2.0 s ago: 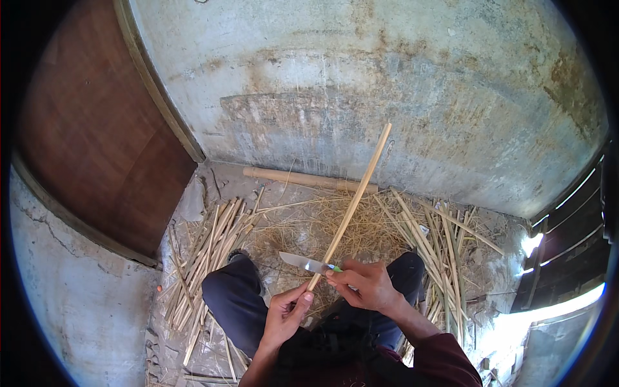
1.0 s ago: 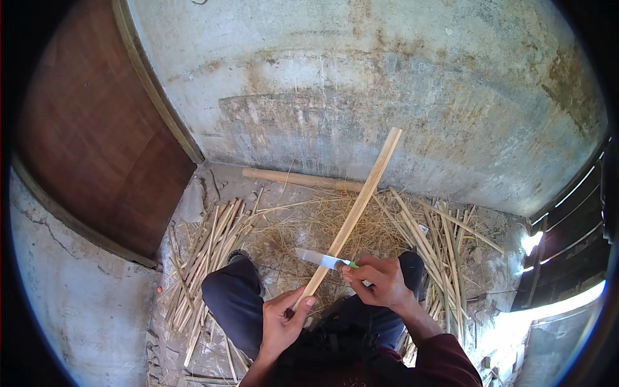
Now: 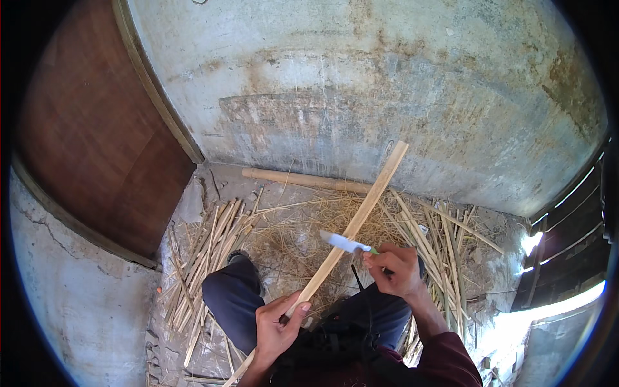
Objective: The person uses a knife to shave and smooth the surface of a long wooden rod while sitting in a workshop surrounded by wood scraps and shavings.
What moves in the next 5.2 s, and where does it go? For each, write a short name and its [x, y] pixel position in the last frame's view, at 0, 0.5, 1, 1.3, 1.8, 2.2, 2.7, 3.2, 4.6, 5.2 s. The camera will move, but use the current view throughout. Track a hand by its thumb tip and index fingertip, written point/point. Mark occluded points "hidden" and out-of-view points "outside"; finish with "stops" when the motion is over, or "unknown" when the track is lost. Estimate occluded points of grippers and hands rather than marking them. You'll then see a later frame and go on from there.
long flat bamboo strip: [338, 253] [331, 262] [328, 266] [327, 265] [327, 267] [303, 264] [328, 258] [335, 265] [349, 194] [355, 197]
knife with green handle: [353, 246] [352, 247] [369, 232] [377, 219] [372, 218] [386, 210] [402, 199] [414, 188] [308, 275] [309, 277]
left hand: [307, 303]/[303, 290] [301, 305]/[299, 292] [296, 311]/[294, 300] [295, 310]/[293, 299] [296, 309]/[294, 299] [277, 310]/[276, 299] [296, 298]/[295, 285] [307, 313]/[297, 283] [289, 297]/[306, 299] [301, 300]/[309, 292]
right hand: [366, 259]/[371, 261] [365, 260]/[368, 256] [382, 245]/[385, 245] [390, 232]/[392, 231] [387, 232]/[389, 231] [427, 191]/[428, 192] [398, 212]/[384, 196] [399, 195]/[387, 189] [324, 289]/[320, 279] [326, 293]/[319, 284]

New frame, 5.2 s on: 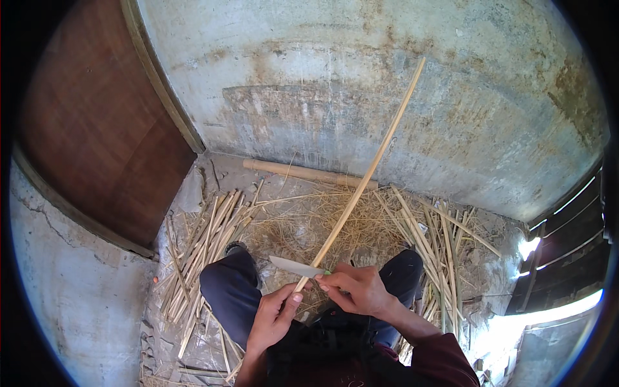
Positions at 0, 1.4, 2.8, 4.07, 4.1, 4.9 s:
long flat bamboo strip: [359, 192] [377, 218] [375, 221] [371, 198] [370, 199] [374, 203]
knife with green handle: [309, 271] [359, 235] [416, 197] [332, 258] [334, 254] [321, 274]
left hand: [300, 295]/[309, 286] [297, 309]/[299, 301] [285, 318]/[287, 308] [307, 296]/[303, 279] [307, 297]/[303, 280] [308, 294]/[283, 293]
right hand: [326, 287]/[320, 278] [371, 251]/[371, 248] [416, 220]/[418, 223] [344, 274]/[345, 270] [347, 270]/[349, 266] [337, 287]/[334, 280]

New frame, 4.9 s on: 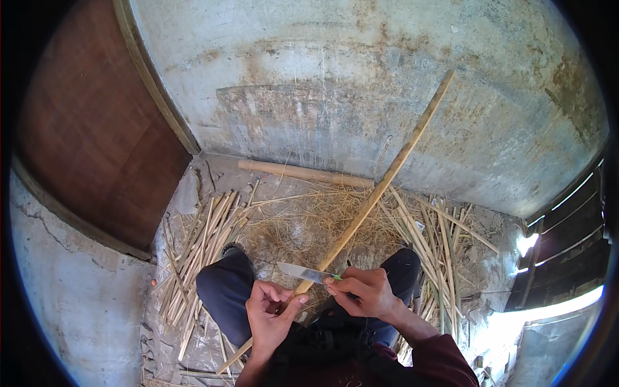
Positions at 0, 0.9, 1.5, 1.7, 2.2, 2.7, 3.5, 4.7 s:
long flat bamboo strip: [369, 204] [368, 214] [360, 204] [360, 203] [360, 202] [354, 206] [342, 200] [356, 191]
knife with green handle: [316, 277] [341, 247] [311, 268] [309, 279] [312, 272] [327, 258] [348, 230] [318, 267]
left hand: [303, 296]/[278, 296] [308, 300]/[297, 290] [306, 289]/[287, 285] [305, 288]/[282, 290] [303, 290]/[281, 297] [297, 292]/[282, 298] [280, 290]/[264, 291] [298, 294]/[294, 288]
right hand: [333, 290]/[330, 282] [349, 263]/[355, 250] [325, 284]/[328, 272] [319, 292]/[321, 286] [326, 284]/[331, 281] [337, 272]/[342, 268] [354, 242]/[362, 233] [334, 277]/[335, 272]

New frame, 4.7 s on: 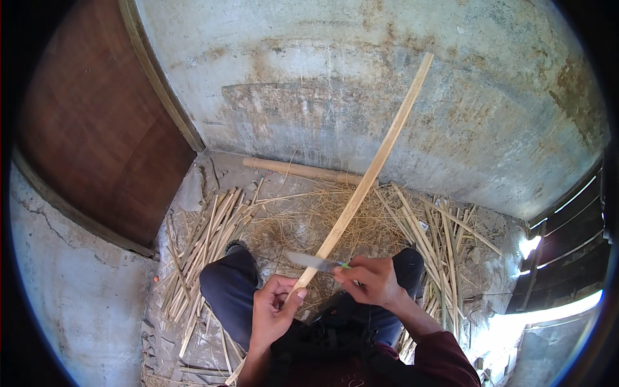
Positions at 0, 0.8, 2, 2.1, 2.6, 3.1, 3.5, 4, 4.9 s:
long flat bamboo strip: [363, 190] [373, 193] [375, 206] [375, 207] [374, 188] [371, 189] [366, 191] [363, 202] [370, 210]
knife with green handle: [324, 265] [333, 260] [360, 239] [357, 242] [315, 283] [325, 272] [342, 257] [353, 239] [383, 213]
left hand: [303, 292]/[299, 286] [306, 296]/[301, 291] [300, 306]/[294, 301] [300, 306]/[294, 301] [303, 301]/[300, 299] [303, 302]/[300, 301] [298, 302]/[295, 302] [295, 304]/[290, 302] [290, 311]/[283, 308]
right hand: [339, 275]/[340, 271] [348, 272]/[349, 268] [365, 254]/[369, 251] [365, 255]/[369, 252] [333, 293]/[332, 289] [341, 284]/[342, 280] [355, 265]/[361, 267] [366, 250]/[371, 249] [391, 228]/[397, 231]

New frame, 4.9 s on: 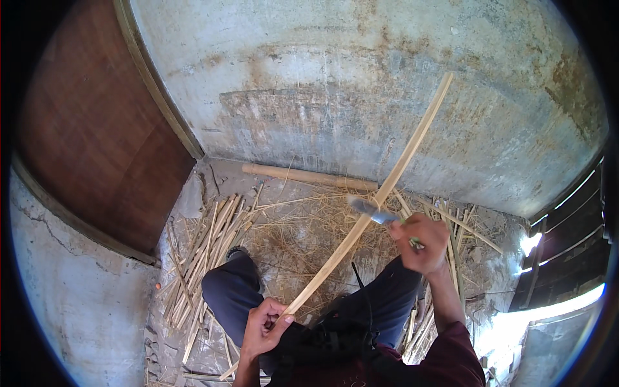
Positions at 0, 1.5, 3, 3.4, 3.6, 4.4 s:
long flat bamboo strip: [368, 214] [351, 189] [353, 199] [360, 199] [365, 210] [369, 217]
knife with green handle: [380, 217] [308, 281] [348, 240] [337, 253] [364, 231] [380, 222]
left hand: [292, 316]/[285, 313] [301, 294]/[310, 287] [301, 300]/[305, 296] [300, 302]/[303, 297] [298, 308]/[301, 303] [293, 318]/[294, 309]
right hand: [388, 231]/[395, 234] [322, 293]/[324, 288] [355, 255]/[360, 255] [352, 265]/[357, 264] [371, 246]/[377, 245] [385, 238]/[389, 237]

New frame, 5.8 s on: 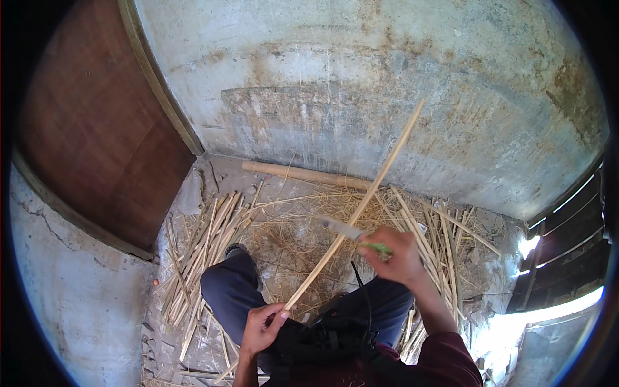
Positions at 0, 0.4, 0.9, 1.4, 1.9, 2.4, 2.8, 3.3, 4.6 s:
long flat bamboo strip: [350, 223] [338, 186] [346, 191] [354, 191] [353, 194] [358, 194] [353, 221] [342, 212] [362, 196]
knife with green handle: [353, 233] [314, 275] [331, 254] [324, 265] [347, 234] [345, 238] [400, 180] [362, 215] [338, 256]
left hand: [286, 312]/[290, 307] [299, 290]/[309, 290] [304, 294]/[310, 287] [305, 296]/[308, 287] [302, 301]/[305, 291] [297, 305]/[300, 294] [294, 313]/[293, 303] [294, 307]/[293, 297] [302, 304]/[306, 294]
right hand: [362, 248]/[366, 242] [325, 286]/[328, 281] [340, 266]/[346, 263] [335, 275]/[341, 272] [353, 249]/[360, 247] [356, 248]/[362, 248] [404, 193]/[408, 196] [367, 226]/[370, 224] [347, 270]/[352, 268]

